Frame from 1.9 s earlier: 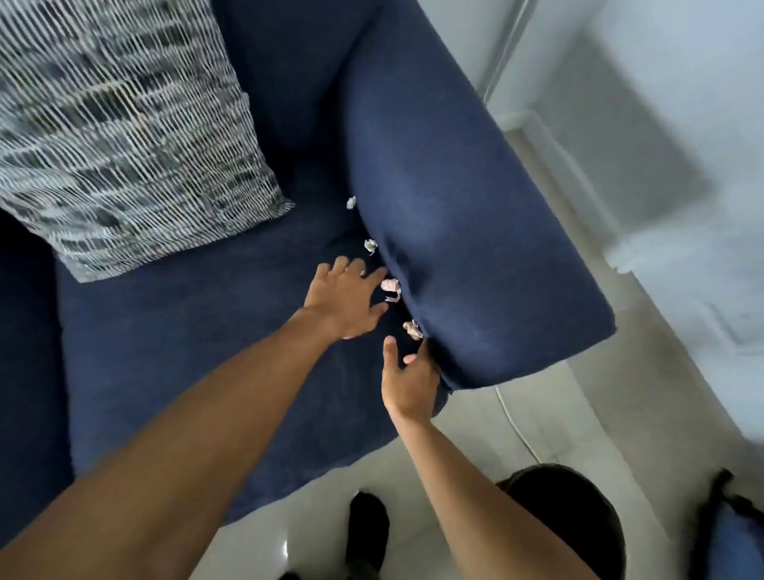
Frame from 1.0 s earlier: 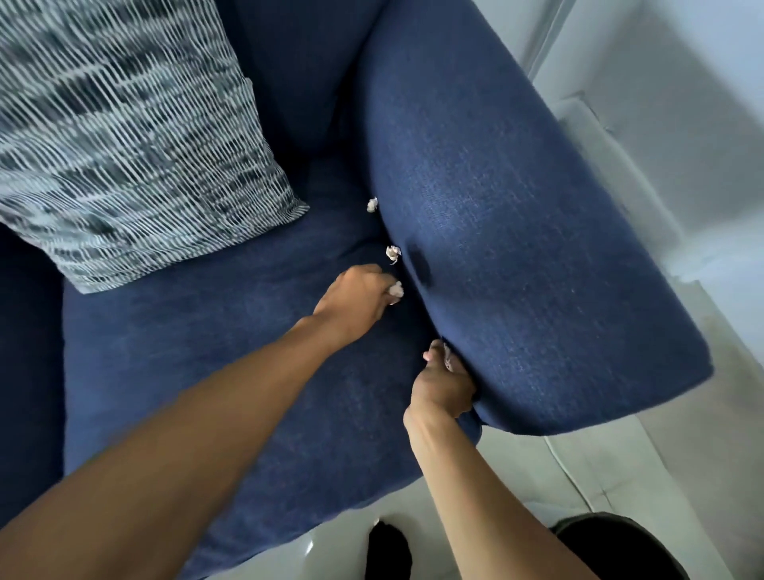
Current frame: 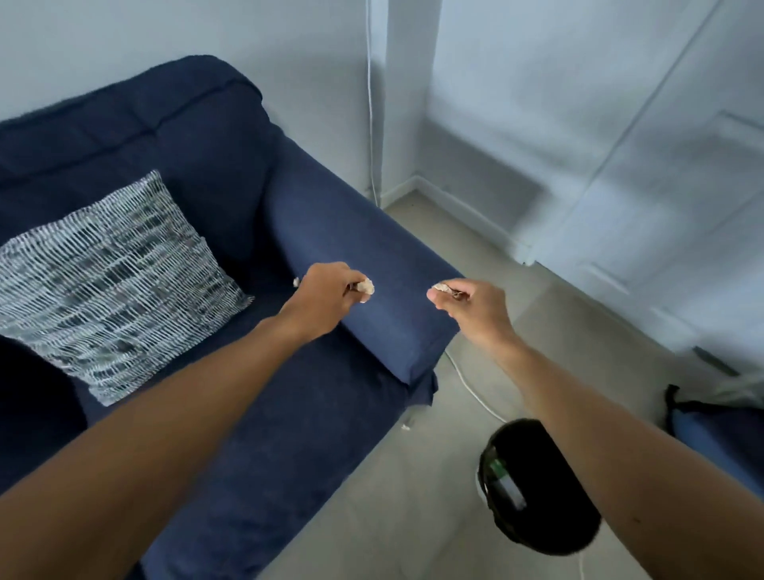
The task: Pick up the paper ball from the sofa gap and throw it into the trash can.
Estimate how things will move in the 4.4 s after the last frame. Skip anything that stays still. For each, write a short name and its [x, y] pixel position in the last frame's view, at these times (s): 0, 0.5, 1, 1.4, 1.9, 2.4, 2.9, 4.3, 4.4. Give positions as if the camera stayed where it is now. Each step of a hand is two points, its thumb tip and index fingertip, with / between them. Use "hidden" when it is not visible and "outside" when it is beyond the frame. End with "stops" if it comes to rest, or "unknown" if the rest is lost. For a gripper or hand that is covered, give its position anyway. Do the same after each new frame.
crumpled paper ball: [445, 289] [576, 399] [579, 477] hidden hidden hidden hidden hidden hidden
crumpled paper ball: [364, 287] [512, 376] [554, 446] [572, 468] hidden hidden hidden hidden hidden
left hand: [356, 294]/[363, 295] [510, 382]/[508, 377] [552, 451]/[554, 447] [577, 483]/[568, 418] [586, 403]/[565, 349] [473, 257]/[439, 190] outside [267, 277]/[252, 256] [282, 284]/[269, 266]
right hand: [433, 296]/[433, 298] [565, 404]/[567, 404] [587, 470]/[620, 454] [606, 460]/[631, 446] [612, 412]/[635, 385] [536, 254]/[561, 209] [161, 106]/[234, 38] [296, 294]/[310, 303] [305, 301]/[315, 310]

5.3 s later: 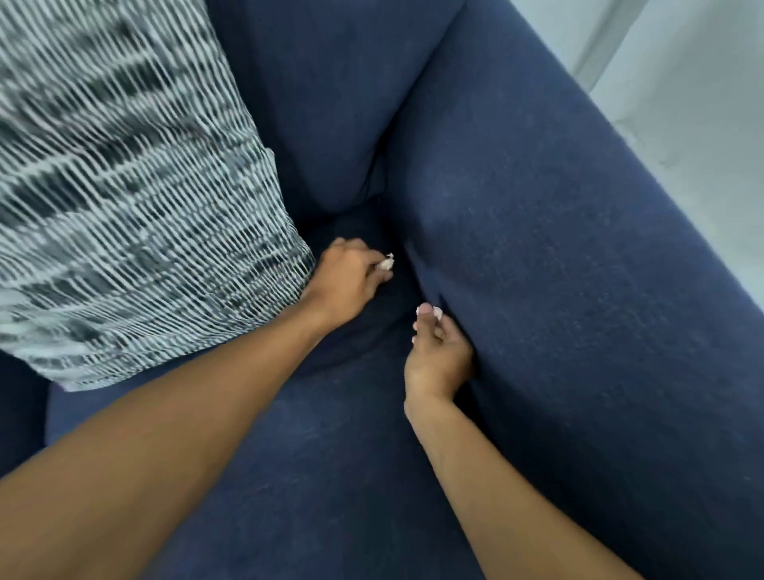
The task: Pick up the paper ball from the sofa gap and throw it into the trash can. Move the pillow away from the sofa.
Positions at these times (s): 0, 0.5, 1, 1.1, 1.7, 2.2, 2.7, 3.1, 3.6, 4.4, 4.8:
crumpled paper ball: [436, 313] [438, 196] hidden hidden hidden outside hidden hidden hidden hidden hidden
crumpled paper ball: [387, 263] [256, 156] hidden hidden hidden outside outside hidden hidden hidden hidden
left hand: [387, 272]/[383, 271] [267, 186]/[260, 186] unknown
right hand: [427, 306]/[417, 310] [407, 188]/[401, 264] unknown

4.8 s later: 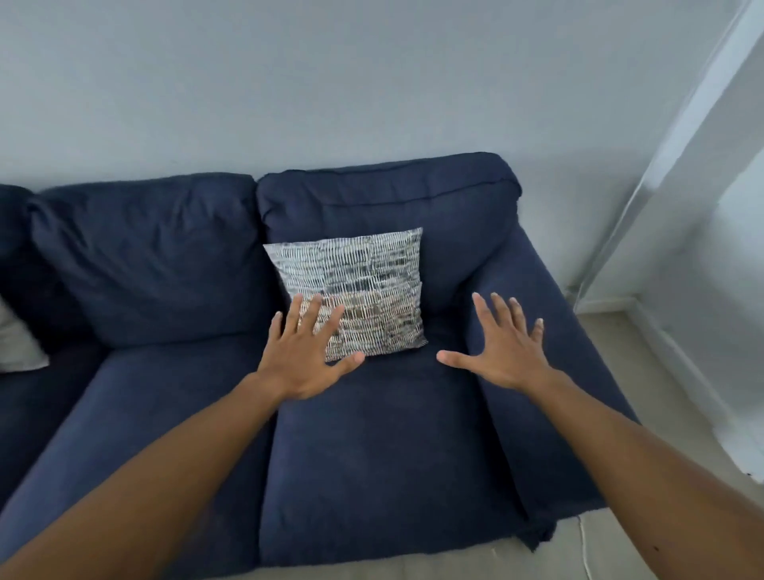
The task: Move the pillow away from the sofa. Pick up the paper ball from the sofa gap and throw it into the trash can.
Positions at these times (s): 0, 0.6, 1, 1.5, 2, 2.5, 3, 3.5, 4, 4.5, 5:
black and white patterned pillow: [355, 293] [355, 293] [354, 289] [361, 297] [377, 404] [385, 462] stops
left hand: [361, 353]/[340, 301] [321, 311]/[300, 278] [332, 288]/[298, 268] [329, 287]/[299, 272] [335, 357]/[309, 347] [337, 419]/[311, 404] [336, 386]/[316, 363] [343, 327]/[323, 303] [350, 325]/[332, 313] [342, 319]/[334, 323] [329, 316]/[330, 320]
right hand: [440, 355]/[478, 293] [375, 315]/[413, 271] [374, 303]/[415, 273] [381, 289]/[412, 275] [401, 367]/[430, 364] [405, 423]/[438, 420] [400, 389]/[432, 361] [388, 323]/[417, 292] [393, 322]/[416, 316] [389, 317]/[400, 326] [400, 312]/[403, 324]

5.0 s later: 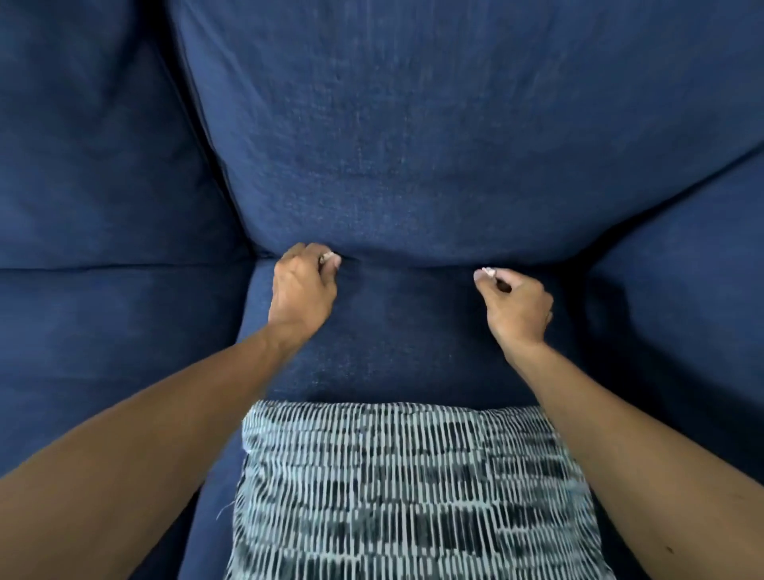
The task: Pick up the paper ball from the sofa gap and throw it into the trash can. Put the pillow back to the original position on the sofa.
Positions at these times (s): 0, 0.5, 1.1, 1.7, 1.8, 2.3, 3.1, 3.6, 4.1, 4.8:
crumpled paper ball: [327, 257] [408, 206] hidden hidden hidden outside outside hidden hidden hidden
crumpled paper ball: [488, 273] outside hidden hidden hidden outside hidden hidden hidden hidden
left hand: [328, 259]/[328, 265] [421, 210]/[421, 231] unknown
right hand: [481, 268]/[482, 293] outside unknown

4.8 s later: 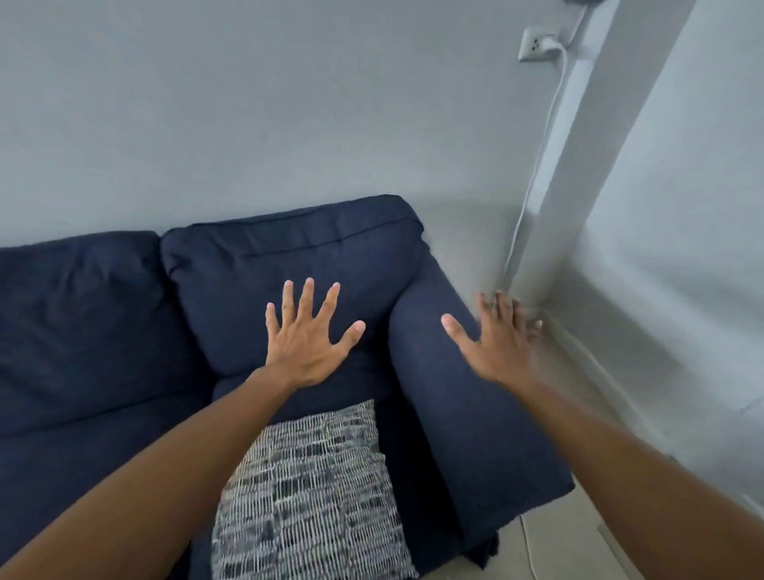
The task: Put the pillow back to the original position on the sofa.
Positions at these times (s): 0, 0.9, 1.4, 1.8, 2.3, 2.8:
black and white patterned pillow: [308, 502] [308, 502] [315, 503] [294, 438] [283, 339] [294, 344]
left hand: [360, 324]/[335, 282] [270, 468]/[243, 448] [260, 470]/[229, 461] [236, 417]/[206, 400] [235, 341]/[200, 321] [259, 351]/[224, 329]
right hand: [448, 316]/[481, 289] [337, 442]/[368, 418] [337, 449]/[373, 428] [317, 395]/[354, 371] [313, 321]/[342, 296] [324, 338]/[346, 309]

